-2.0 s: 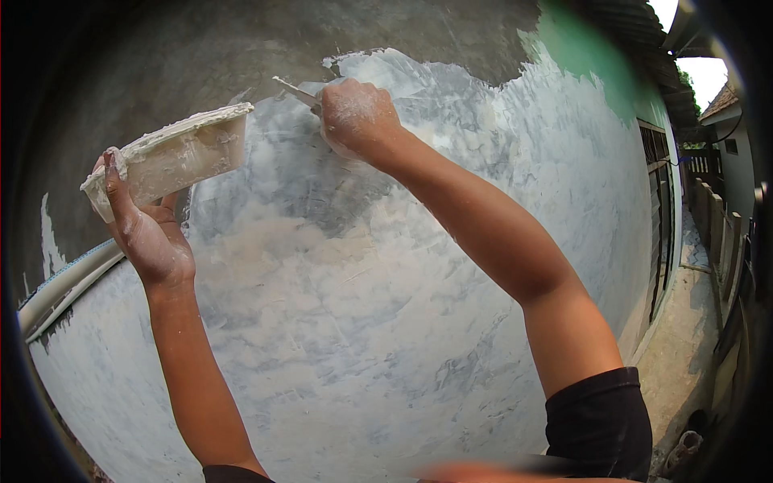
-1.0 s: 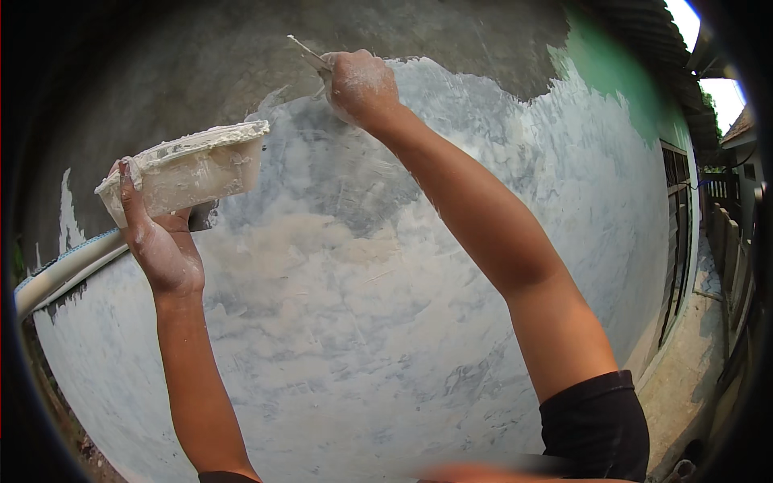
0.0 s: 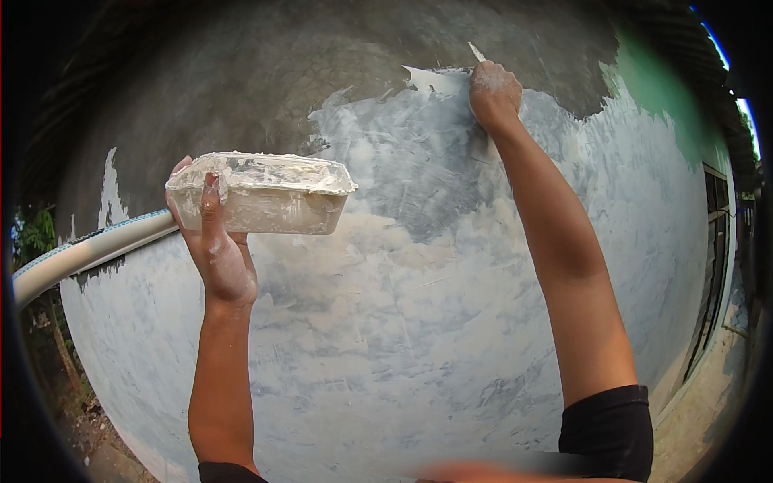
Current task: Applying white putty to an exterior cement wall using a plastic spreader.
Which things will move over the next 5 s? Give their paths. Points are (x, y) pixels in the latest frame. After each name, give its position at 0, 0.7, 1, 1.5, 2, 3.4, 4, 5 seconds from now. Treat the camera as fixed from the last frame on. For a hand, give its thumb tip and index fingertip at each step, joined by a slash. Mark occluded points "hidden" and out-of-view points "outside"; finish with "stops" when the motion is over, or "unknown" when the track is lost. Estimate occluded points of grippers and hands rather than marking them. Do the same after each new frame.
clear plastic putty tub: (262, 193) (288, 221) (305, 214) (270, 247) (288, 259) (233, 289) (218, 302) (211, 308)
putty-covered plastic spreader: (479, 57) (448, 53) (396, 116) (514, 53) (310, 109) (314, 133) (395, 55) (303, 166)
left hand: (208, 181)/(194, 160) (227, 221)/(210, 186) (251, 212)/(231, 178) (218, 257)/(197, 211) (234, 272)/(213, 232) (187, 306)/(165, 272) (174, 319)/(153, 283) (172, 324)/(147, 288)
right hand: (482, 78)/(482, 80) (456, 69)/(449, 64) (414, 125)/(406, 121) (520, 70)/(521, 72) (346, 119)/(339, 112) (314, 153)/(315, 149) (409, 72)/(408, 71) (318, 178)/(319, 178)

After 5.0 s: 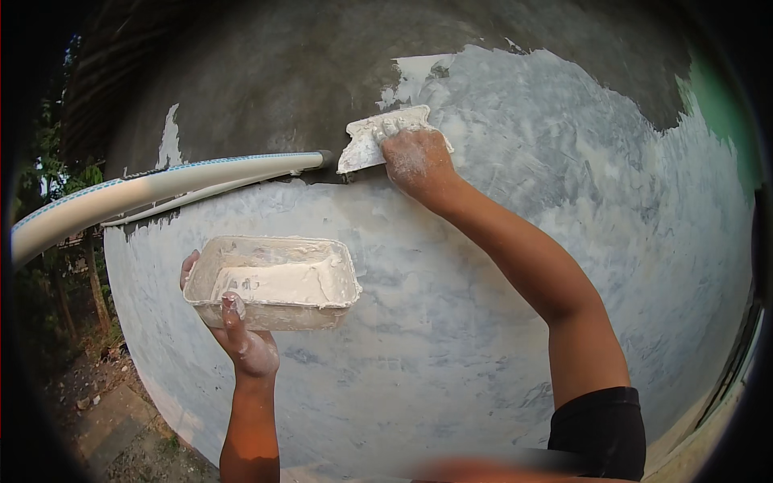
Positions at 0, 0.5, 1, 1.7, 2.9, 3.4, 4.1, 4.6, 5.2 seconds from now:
clear plastic putty tub: (272, 281) (266, 280) (281, 287) (298, 296) (304, 286) (288, 290) (270, 371) (303, 426) (317, 430)
putty-covered plastic spreader: (384, 136) (420, 38) (399, 122) (391, 214) (464, 42) (341, 189) (357, 304) (389, 387) (376, 443)
right hand: (399, 152)/(400, 152) (442, 50)/(441, 51) (424, 126)/(427, 127) (408, 230)/(399, 212) (483, 60)/(481, 61) (378, 191)/(379, 191) (372, 314)/(362, 295) (393, 388)/(388, 385) (382, 453)/(372, 441)

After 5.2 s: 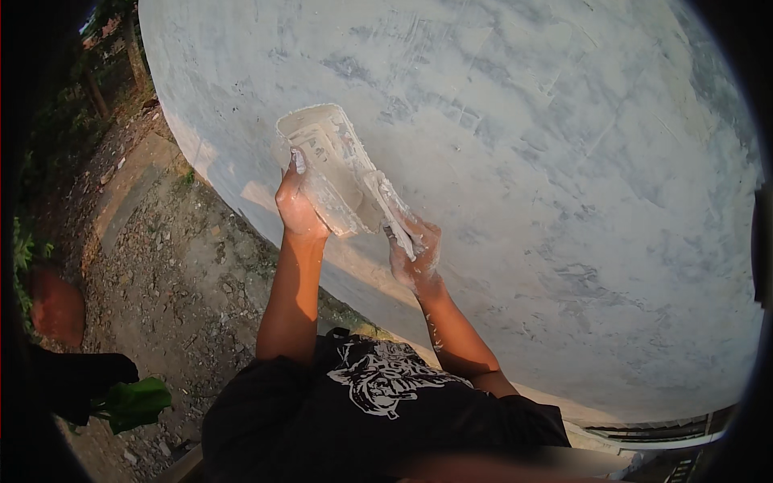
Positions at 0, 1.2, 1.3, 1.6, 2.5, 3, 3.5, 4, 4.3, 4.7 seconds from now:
clear plastic putty tub: (329, 169) (315, 191) (318, 191) (309, 195) (305, 178) (302, 183) (318, 189) (319, 198) (321, 195) (325, 193)
putty-covered plastic spreader: (394, 213) (451, 183) (441, 183) (480, 187) (458, 153) (469, 169) (416, 185) (373, 166) (366, 163) (361, 170)
left hand: (285, 159)/(317, 132) (271, 174)/(300, 155) (272, 173)/(300, 156) (270, 178)/(292, 164) (260, 160)/(285, 144) (257, 168)/(280, 152) (275, 170)/(301, 156) (279, 171)/(309, 159) (272, 180)/(301, 144) (277, 180)/(304, 144)
right hand: (393, 229)/(392, 208) (461, 194)/(466, 190) (450, 197)/(455, 192) (471, 196)/(477, 192) (485, 187)/(480, 159) (480, 194)/(481, 180) (418, 191)/(420, 179) (382, 185)/(391, 149) (365, 179)/(379, 152) (358, 186)/(375, 157)

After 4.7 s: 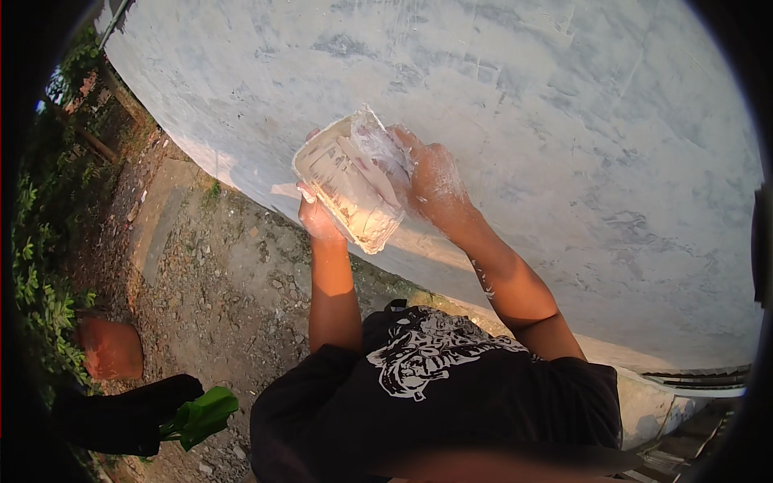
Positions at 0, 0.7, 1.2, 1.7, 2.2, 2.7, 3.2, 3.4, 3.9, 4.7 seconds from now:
clear plastic putty tub: (349, 181) (352, 173) (392, 169) (413, 104) hidden outside outside outside outside outside
putty-covered plastic spreader: (382, 150) (417, 156) (476, 107) (541, 49) hidden hidden hidden hidden hidden hidden
left hand: (296, 182)/(316, 136) (309, 168)/(341, 132) (323, 159)/(365, 117) (326, 72)/(381, 37) unknown
right hand: (382, 167)/(393, 133) (426, 142)/(426, 120) (476, 115)/(501, 86) (574, 49)/(558, 19) unknown

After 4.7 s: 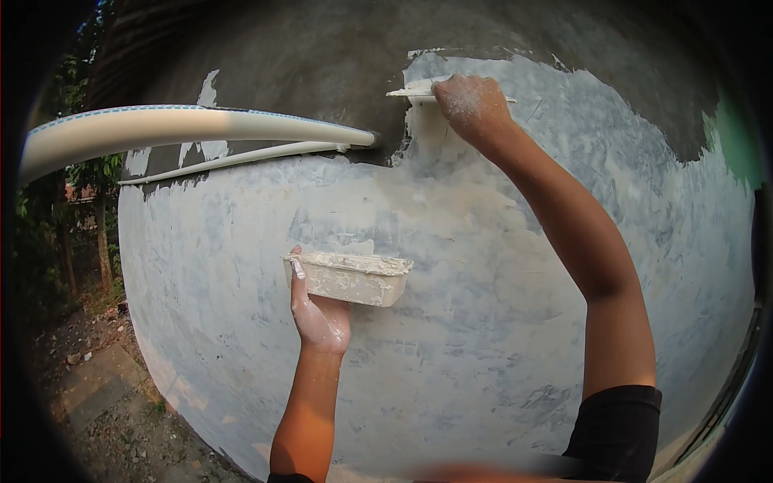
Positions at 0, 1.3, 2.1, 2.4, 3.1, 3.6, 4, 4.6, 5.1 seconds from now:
clear plastic putty tub: (348, 277) (354, 285) (354, 295) (345, 291) (346, 300) (320, 307) (317, 316) (297, 322) (284, 326)
putty-covered plastic spreader: (425, 89) (407, 94) (400, 63) (410, 133) (445, 146) (416, 191) (393, 162) (393, 165) (369, 207)
left hand: (294, 264)/(304, 246) (305, 274)/(313, 255) (302, 283)/(310, 264) (293, 280)/(303, 263) (293, 291)/(302, 272) (267, 302)/(273, 282) (264, 312)/(273, 293) (242, 320)/(248, 299) (229, 327)/(234, 304)
right hand: (451, 104)/(450, 104) (433, 100)/(428, 100) (429, 67)/(423, 67) (437, 133)/(437, 135) (477, 156)/(473, 154) (433, 196)/(409, 186) (404, 165)/(383, 159) (421, 168)/(413, 165) (394, 212)/(394, 209)

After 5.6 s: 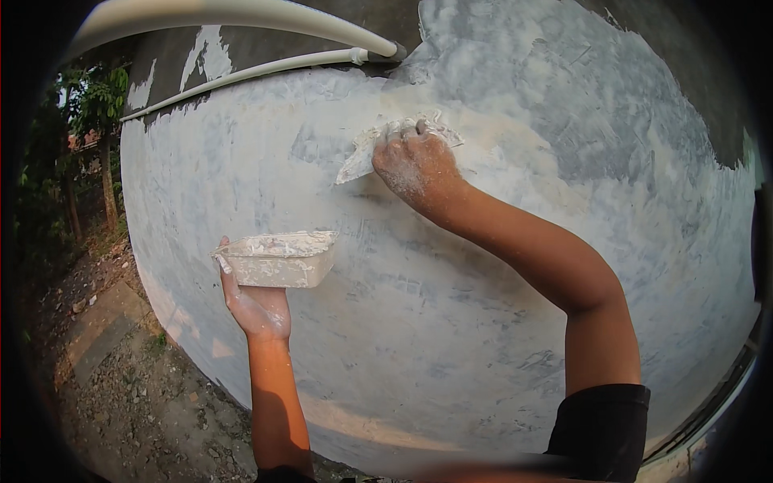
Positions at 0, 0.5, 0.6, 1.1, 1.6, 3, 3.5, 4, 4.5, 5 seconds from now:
clear plastic putty tub: (277, 258) (277, 257) (269, 258) (299, 259) (266, 252) (334, 226) (306, 218) (322, 217) (308, 226) (328, 217)
putty-covered plastic spreader: (377, 147) (402, 129) (386, 168) (394, 87) (381, 99) outside outside (411, 16) outside (465, 27)
left hand: (219, 259)/(232, 238) (216, 258)/(229, 236) (212, 256)/(226, 234) (241, 253)/(253, 234) (206, 259)/(217, 234) (281, 228)/(279, 197) (249, 226)/(248, 195) (263, 220)/(269, 193) (248, 233)/(254, 203) (269, 220)/(274, 193)
right hand: (397, 159)/(396, 151) (418, 135)/(414, 125) (413, 164)/(408, 155) (405, 108)/(405, 101) (405, 121)/(407, 119) outside outside (447, 9)/(427, 7) outside (483, 34)/(460, 33)

